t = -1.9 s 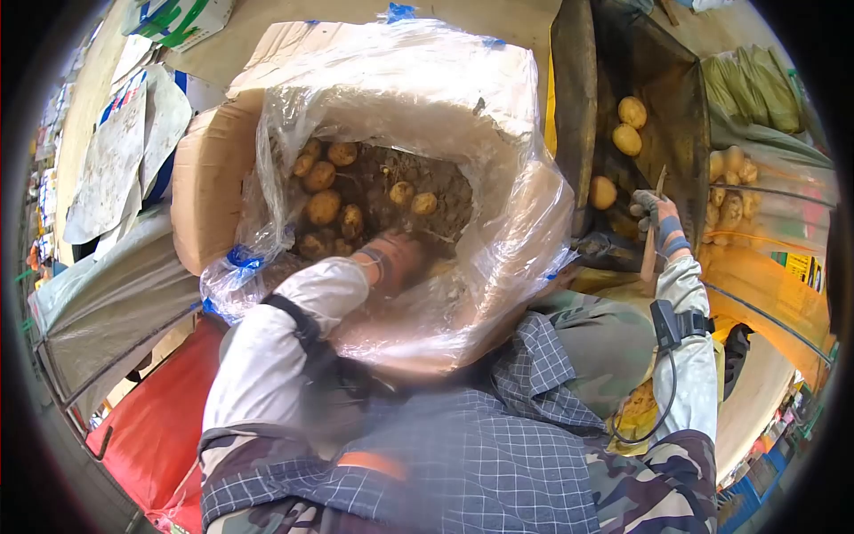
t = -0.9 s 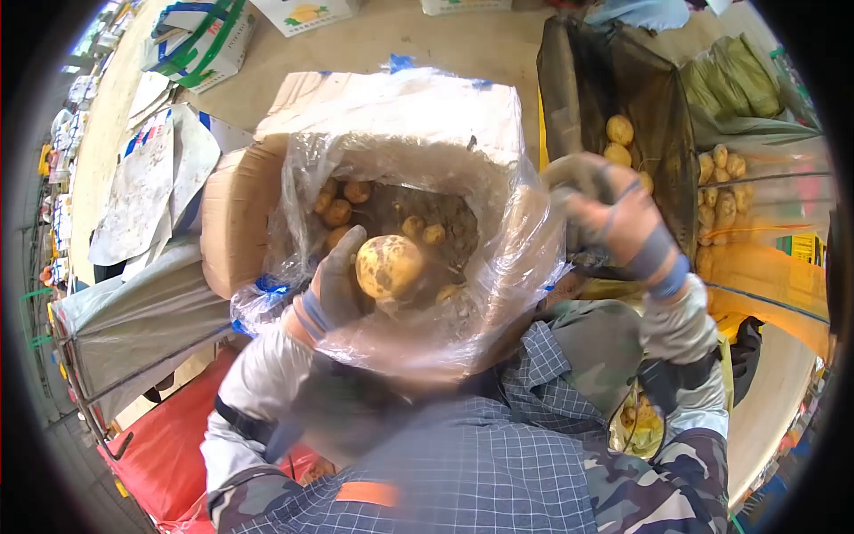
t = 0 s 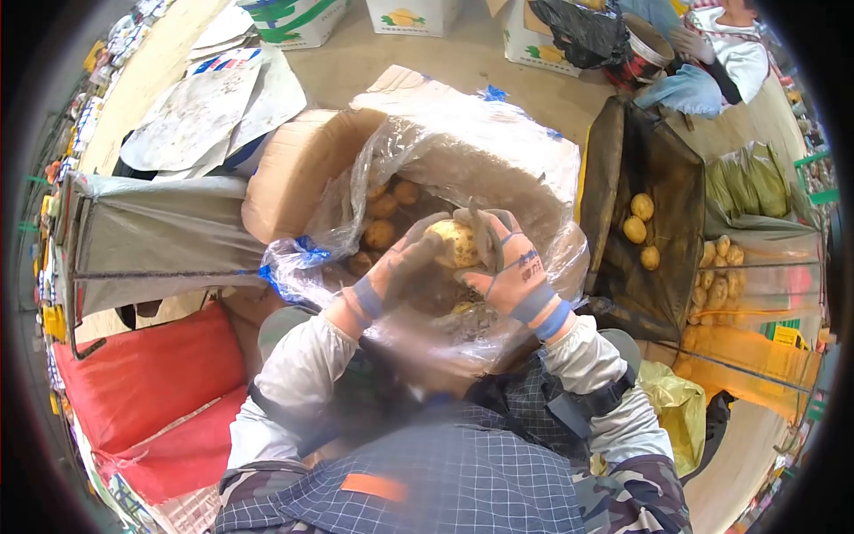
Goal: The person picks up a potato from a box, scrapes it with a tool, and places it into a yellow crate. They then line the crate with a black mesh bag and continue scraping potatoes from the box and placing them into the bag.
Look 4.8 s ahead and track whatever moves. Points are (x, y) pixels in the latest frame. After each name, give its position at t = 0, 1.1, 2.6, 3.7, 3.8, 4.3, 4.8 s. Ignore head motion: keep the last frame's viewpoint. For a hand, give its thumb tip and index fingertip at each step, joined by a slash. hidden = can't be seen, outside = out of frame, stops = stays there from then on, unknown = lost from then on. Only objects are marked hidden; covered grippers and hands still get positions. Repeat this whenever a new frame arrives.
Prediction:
wooden-handled knife: (483, 240) (510, 287) (509, 285) (564, 209) (558, 210) (548, 208) (508, 246)
round spotted potato: (452, 244) (441, 262) hidden hidden hidden hidden hidden
muddy yellow potato: hidden hidden hidden hidden hidden (461, 265) (437, 249)
left hand: (432, 235)/(450, 218) (418, 237)/(438, 225) (102, 478)/(98, 471) (466, 311)/(480, 305) (466, 314)/(481, 304) (463, 252)/(479, 265) (421, 237)/(441, 222)
right hand: (465, 268)/(479, 212) (481, 269)/(454, 231) (469, 235)/(469, 225) (538, 227)/(546, 200) (532, 229)/(541, 199) (530, 226)/(538, 198) (484, 259)/(488, 225)

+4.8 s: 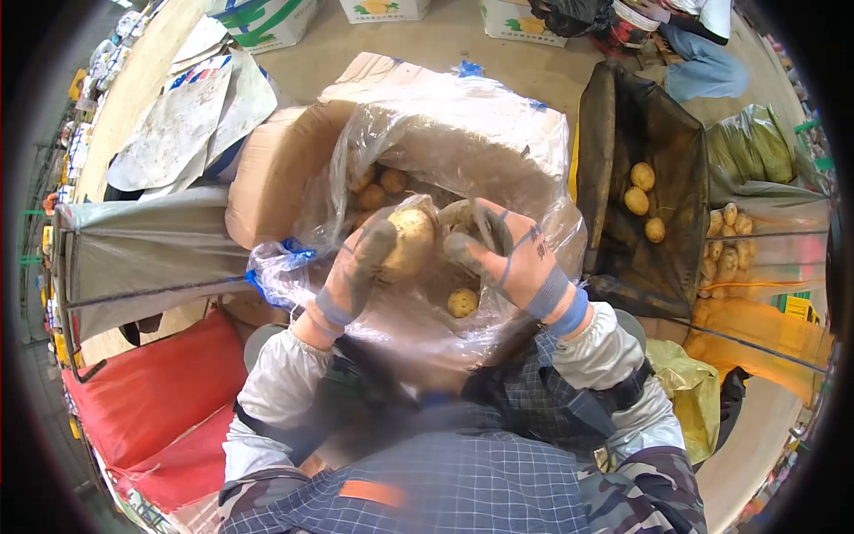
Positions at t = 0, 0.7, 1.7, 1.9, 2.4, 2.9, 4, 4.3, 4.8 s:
wooden-handled knife: (483, 230) (477, 239) (504, 205) (503, 214) (499, 239) (494, 213) (474, 204) (431, 216) (508, 211)
muddy yellow potato: (406, 240) (429, 222) (448, 190) (404, 211) (427, 191) (451, 200) (671, 86) (656, 168) (656, 168)
crumpled dirty plastic scrap: hidden hidden hidden hidden hidden (464, 167) (413, 230) (148, 356) hidden
left hand: (383, 229)/(410, 210) (431, 265)/(398, 166) (451, 213)/(422, 145) (437, 226)/(422, 174) (389, 186)/(398, 159) (371, 186)/(412, 165) (395, 226)/(397, 202) (126, 372)/(131, 347) (135, 498)/(141, 498)
right hand: (455, 247)/(461, 209) (447, 218)/(434, 219) (439, 202)/(439, 163) (427, 202)/(436, 176) (490, 178)/(475, 152) (468, 209)/(452, 168) (458, 195)/(467, 180) (426, 234)/(442, 217) (483, 192)/(486, 182)

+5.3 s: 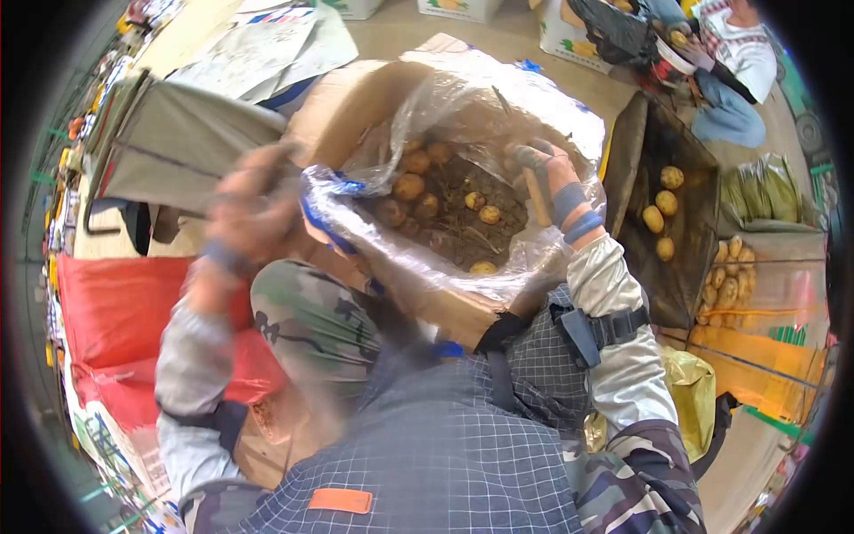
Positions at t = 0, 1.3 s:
wooden-handled knife: (527, 171) (566, 133)
left hand: (294, 192)/(295, 162) (477, 274)/(480, 263)
right hand: (517, 153)/(514, 153) (566, 166)/(577, 151)

